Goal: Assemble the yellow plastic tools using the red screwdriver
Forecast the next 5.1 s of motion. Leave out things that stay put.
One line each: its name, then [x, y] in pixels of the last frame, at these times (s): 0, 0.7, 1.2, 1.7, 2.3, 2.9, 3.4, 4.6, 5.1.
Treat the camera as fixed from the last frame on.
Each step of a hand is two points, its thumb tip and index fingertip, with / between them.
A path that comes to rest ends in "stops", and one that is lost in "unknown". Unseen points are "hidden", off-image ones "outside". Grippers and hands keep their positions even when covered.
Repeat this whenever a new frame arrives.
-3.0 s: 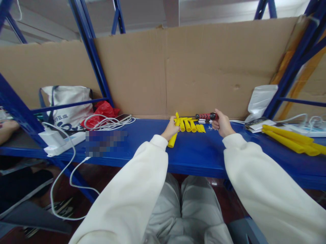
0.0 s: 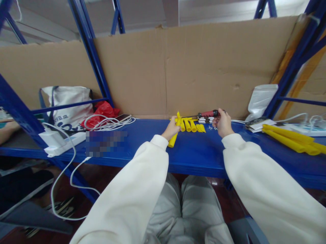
red and black screwdriver: [206, 114] [192, 129] [190, 134] stops
yellow plastic scraper: [175, 133] [175, 132] [182, 131] [185, 130] [180, 130] [179, 131] [179, 131] [210, 128] [189, 122]
thin metal blade: hidden hidden hidden hidden [205, 118] [214, 120] [220, 121] hidden hidden
left hand: [181, 129]/[180, 118] [180, 128]/[179, 117] [187, 130]/[189, 119] [188, 132]/[195, 121] [184, 127]/[186, 115] [183, 128]/[183, 114] [185, 128]/[185, 114] [215, 124]/[217, 121] [193, 118]/[196, 107]
right hand: [216, 105]/[219, 112] [197, 123]/[202, 127] [192, 126]/[196, 126] [192, 122]/[197, 123] [204, 121]/[205, 123] [217, 128]/[216, 129] [222, 121]/[219, 121] [230, 115]/[227, 113] [217, 127]/[216, 128]

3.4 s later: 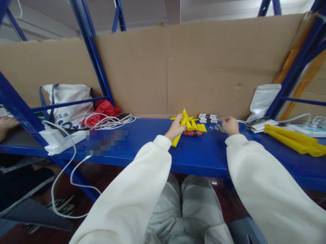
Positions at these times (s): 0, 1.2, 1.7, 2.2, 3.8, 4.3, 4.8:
yellow plastic scraper: [180, 130] [211, 128] [189, 122] [185, 124] [184, 128] stops
left hand: [185, 127]/[186, 114] [216, 124]/[218, 121] [193, 118]/[197, 106] [184, 126]/[197, 119] [185, 130]/[198, 126] stops
right hand: [223, 121]/[220, 121] [231, 115]/[228, 112] [218, 127]/[217, 128] [216, 128]/[216, 129] [221, 127]/[225, 127] [220, 129]/[225, 129] [216, 124]/[226, 129]

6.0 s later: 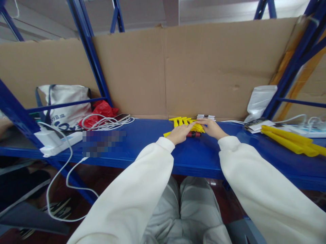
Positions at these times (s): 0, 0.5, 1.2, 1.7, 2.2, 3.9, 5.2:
yellow plastic scraper: [182, 129] [183, 129] [183, 129] [187, 127] [202, 122] hidden [175, 122]
small yellow clamp plate: [200, 127] [203, 120] [201, 128] hidden hidden hidden hidden
right hand: [199, 124]/[192, 124] [205, 125]/[203, 124] [202, 128]/[200, 130] [194, 121]/[194, 122] [215, 113]/[215, 111] [196, 129]/[192, 130] [195, 129]/[191, 130]

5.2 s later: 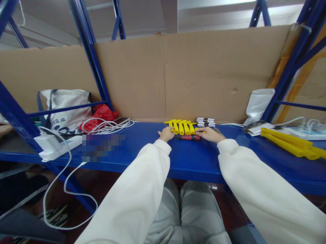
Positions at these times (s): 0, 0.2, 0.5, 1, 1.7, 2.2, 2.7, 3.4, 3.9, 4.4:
yellow plastic scraper: hidden hidden hidden hidden [279, 135] [265, 115] [198, 114] [192, 122] [186, 125] [168, 122]
black and white card label: hidden hidden hidden hidden [257, 127] [248, 107] [189, 110] [191, 122] [188, 124] [187, 122]
left hand: [174, 133]/[174, 128] [174, 133]/[175, 128] [174, 133]/[175, 128] [175, 133]/[174, 128] [175, 134]/[173, 128] [178, 129]/[176, 120] [184, 123]/[182, 115] [190, 124]/[190, 121] [187, 119]/[188, 120] [168, 119]/[167, 116]
right hand: [195, 132]/[191, 133] [195, 132]/[191, 133] [196, 132]/[192, 133] [204, 125]/[201, 126] [280, 134]/[277, 134] [265, 122]/[271, 115] [204, 119]/[204, 113] [195, 127]/[195, 118] [189, 124]/[193, 121] [193, 116]/[199, 123]

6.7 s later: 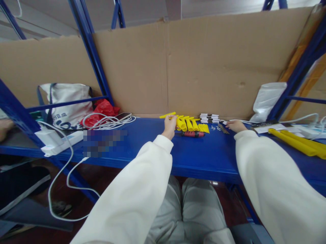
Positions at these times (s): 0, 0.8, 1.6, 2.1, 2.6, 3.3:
yellow plastic scraper: [174, 121] [176, 121] [177, 124] [178, 125] [179, 129] [179, 130]
left hand: [176, 117]/[175, 115] [177, 118]/[175, 117] [178, 118]/[173, 111] [183, 118]/[178, 113] [185, 122]/[186, 121] [185, 123]/[187, 123]

